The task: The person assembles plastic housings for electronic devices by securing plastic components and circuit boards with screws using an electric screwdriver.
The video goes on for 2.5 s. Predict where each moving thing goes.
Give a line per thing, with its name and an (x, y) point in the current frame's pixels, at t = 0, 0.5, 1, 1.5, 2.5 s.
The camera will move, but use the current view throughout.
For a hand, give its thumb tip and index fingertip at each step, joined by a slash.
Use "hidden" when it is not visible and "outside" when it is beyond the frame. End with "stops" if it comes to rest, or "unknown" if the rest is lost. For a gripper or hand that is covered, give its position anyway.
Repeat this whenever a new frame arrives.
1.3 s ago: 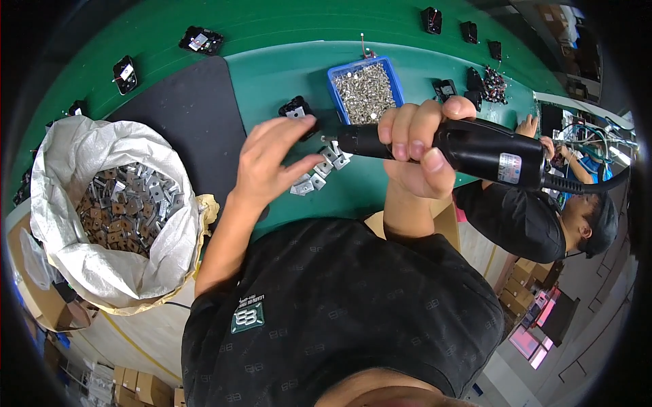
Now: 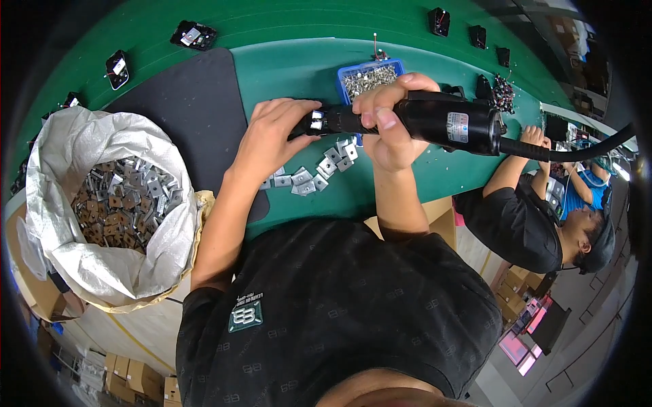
black electric screwdriver: (416, 120) (413, 124) (404, 120) (465, 75) (464, 51)
black plastic housing with metal plate: (307, 123) (309, 123) (308, 119) (320, 119) (300, 24)
left hand: (313, 136)/(317, 105) (313, 137)/(318, 106) (310, 133)/(317, 101) (293, 131)/(322, 91) (302, 51)/outside
right hand: (375, 111)/(407, 76) (367, 121)/(394, 101) (358, 117)/(383, 79) (428, 61)/(453, 38) (434, 41)/(447, 18)

